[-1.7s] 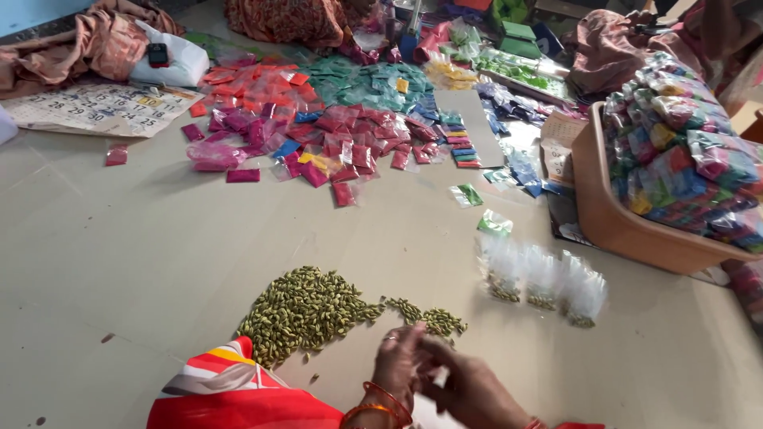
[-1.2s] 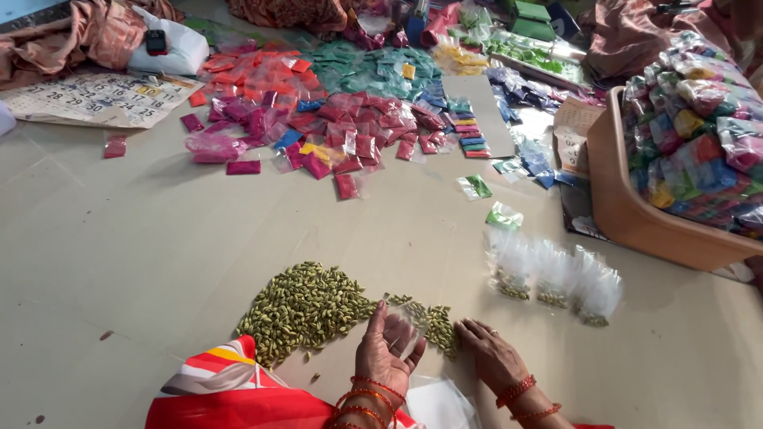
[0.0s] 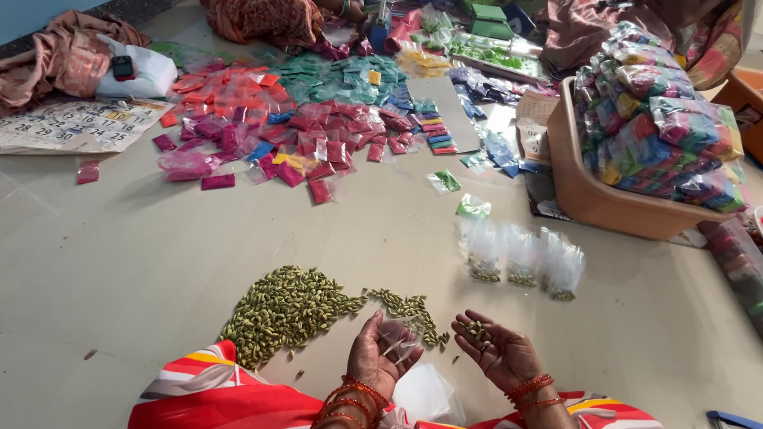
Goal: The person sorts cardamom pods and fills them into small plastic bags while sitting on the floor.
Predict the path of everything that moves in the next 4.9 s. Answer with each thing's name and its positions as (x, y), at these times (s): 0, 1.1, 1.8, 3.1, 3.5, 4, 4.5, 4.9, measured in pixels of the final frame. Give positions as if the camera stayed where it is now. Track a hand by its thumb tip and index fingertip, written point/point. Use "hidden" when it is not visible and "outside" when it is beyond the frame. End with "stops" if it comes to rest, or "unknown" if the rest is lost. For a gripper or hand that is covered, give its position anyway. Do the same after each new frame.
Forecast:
small clear plastic bag: (399, 338) (402, 344) (411, 330) (428, 361) (433, 361) (436, 361) (446, 365) (441, 370)
handful of green cardamom pods: (478, 334) (477, 334) (433, 316) hidden hidden hidden hidden hidden
left hand: (376, 313)/(390, 325) (381, 316)/(393, 330) (383, 316)/(406, 329) (426, 378)/(422, 360) (424, 358)/(429, 359) (432, 357)/(426, 360) (443, 363)/(440, 358) (441, 355)/(432, 366)
right hand: (488, 324)/(468, 312) (494, 316)/(470, 317) (429, 313)/(426, 308) (434, 373)/(438, 361) (446, 366)/(446, 363) (448, 360)/(447, 363) (445, 362)/(450, 374) (442, 371)/(441, 379)

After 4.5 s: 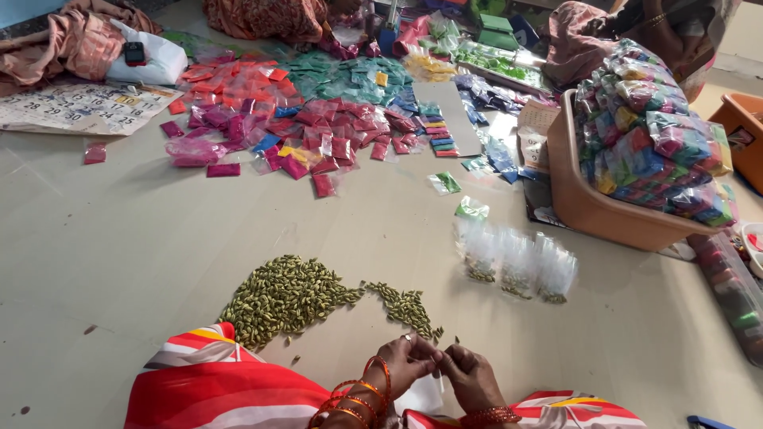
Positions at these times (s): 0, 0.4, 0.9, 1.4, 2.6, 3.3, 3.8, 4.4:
small clear plastic bag: (436, 361) (431, 365) (430, 363) (428, 369) (379, 314) (386, 325) (390, 331) (393, 332)
handful of green cardamom pods: hidden hidden hidden hidden (421, 306) (453, 322) stops
left hand: (434, 359)/(431, 354) (432, 350)/(423, 360) (433, 341)/(421, 355) (416, 363)/(417, 362) (368, 296)/(376, 310) (361, 301)/(376, 315) (366, 305)/(381, 318) (369, 304)/(383, 318)
right hand: (436, 358)/(440, 370) (433, 367)/(430, 374) (436, 356)/(434, 372) (434, 368)/(443, 363) (421, 317)/(413, 307) (460, 318)/(454, 314) (479, 308)/(446, 309) (459, 320)/(442, 308)

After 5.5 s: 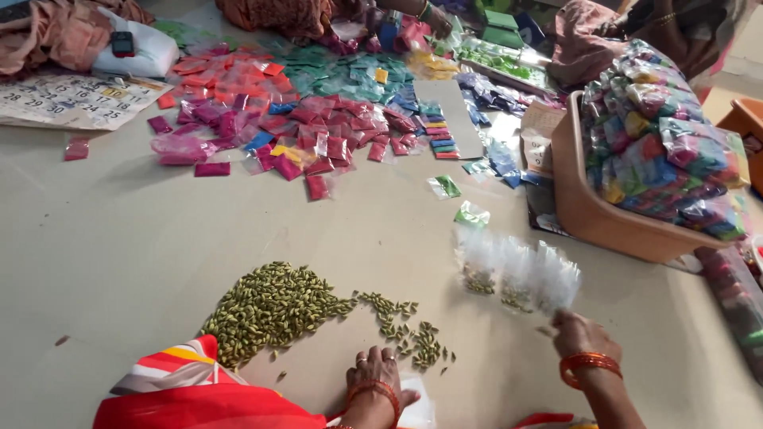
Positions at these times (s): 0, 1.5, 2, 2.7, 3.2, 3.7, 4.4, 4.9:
small clear plastic bag: (548, 324) (562, 305) stops
small clear plastic bag: hidden (419, 372) (434, 370) (429, 377) (429, 381) (431, 370) (413, 382) (436, 392)
left hand: (416, 397)/(387, 358) (418, 375)/(413, 374) (425, 369)/(422, 366) (428, 361)/(420, 366) (438, 364)/(430, 375) (424, 361)/(425, 347) (396, 380)/(398, 381) (435, 378)/(431, 373)
right hand: (559, 332)/(551, 321) (426, 369)/(428, 371) (449, 364)/(443, 358) (435, 371)/(432, 379) (438, 374)/(437, 380) (446, 366)/(441, 375) (418, 406)/(425, 386) (410, 427)/(416, 390)

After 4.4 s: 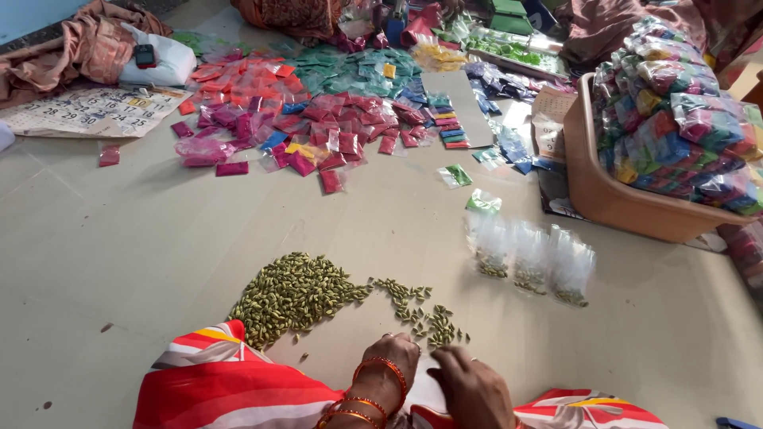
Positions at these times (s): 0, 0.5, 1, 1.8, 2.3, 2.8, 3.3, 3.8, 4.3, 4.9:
small clear plastic bag: (570, 286) (570, 286) (570, 286) (570, 286) (570, 286) (570, 286) (570, 286) (570, 286) (570, 286) (558, 315)
small clear plastic bag: (423, 360) (443, 367) (379, 319) (277, 298) (289, 295) (299, 321) (303, 321) (303, 321) (305, 325) (300, 328)
small cluster of cardamom pods: hidden hidden hidden hidden (485, 323) (478, 325) (505, 326) stops
left hand: (406, 358)/(409, 359) (442, 354)/(439, 349) (362, 282)/(369, 296) (256, 267)/(267, 278) (278, 262)/(281, 278) (314, 287)/(299, 298) (316, 287)/(302, 297) (318, 288)/(302, 297) stops
right hand: (427, 379)/(433, 361) (420, 400)/(425, 367) (485, 324)/(474, 313) (497, 318)/(496, 314) (482, 321)/(480, 314) (477, 330)/(478, 327) (524, 326)/(526, 327) (503, 337)/(508, 333) (519, 337)/(518, 332) (549, 333)/(543, 330)

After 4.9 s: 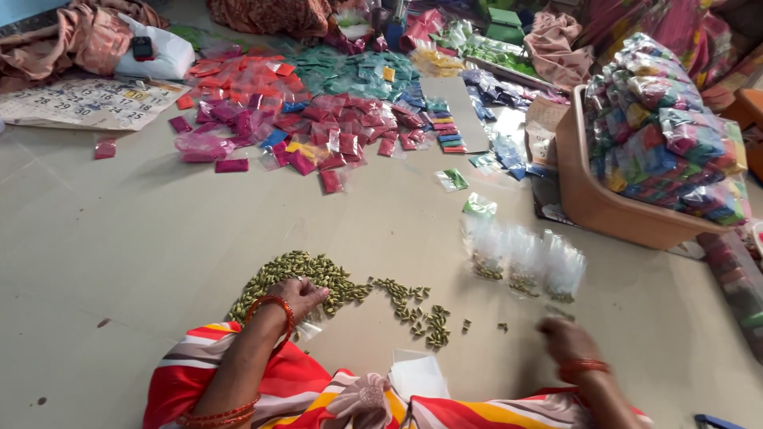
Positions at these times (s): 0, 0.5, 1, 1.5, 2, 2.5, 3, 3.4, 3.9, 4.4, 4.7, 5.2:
small clear plastic bag: (558, 317) (561, 323) (561, 323) (561, 323) (571, 282) (567, 275) (566, 279) (568, 289) stops
right hand: (549, 334)/(543, 331) (478, 330)/(473, 329) (612, 329)/(618, 340) (634, 304)/(622, 304) (585, 289)/(588, 265) (560, 290)/(602, 262) (571, 290)/(594, 267) (595, 306)/(621, 288) (459, 311)/(443, 303) (477, 315)/(464, 310) (533, 316)/(526, 308) (491, 320)/(488, 312)

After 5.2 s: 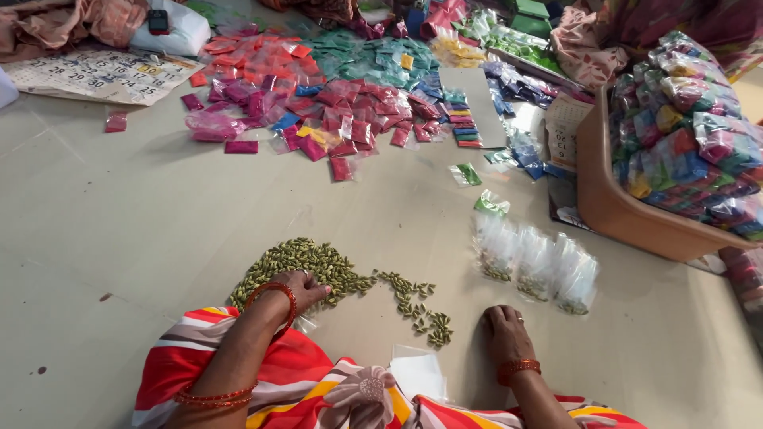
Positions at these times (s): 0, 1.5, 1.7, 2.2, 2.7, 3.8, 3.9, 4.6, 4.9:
small cluster of cardamom pods: (498, 322) (549, 340) stops
small cluster of cardamom pods: hidden (472, 317) (471, 318) (470, 324) (498, 316) (506, 318) (505, 317) (505, 317) hidden
right hand: (493, 321)/(492, 312) (481, 315)/(476, 307) (479, 316)/(474, 308) (468, 324)/(467, 314) (492, 316)/(490, 309) (506, 316)/(504, 312) (522, 313)/(521, 310) (450, 337)/(447, 333) (475, 311)/(471, 308)

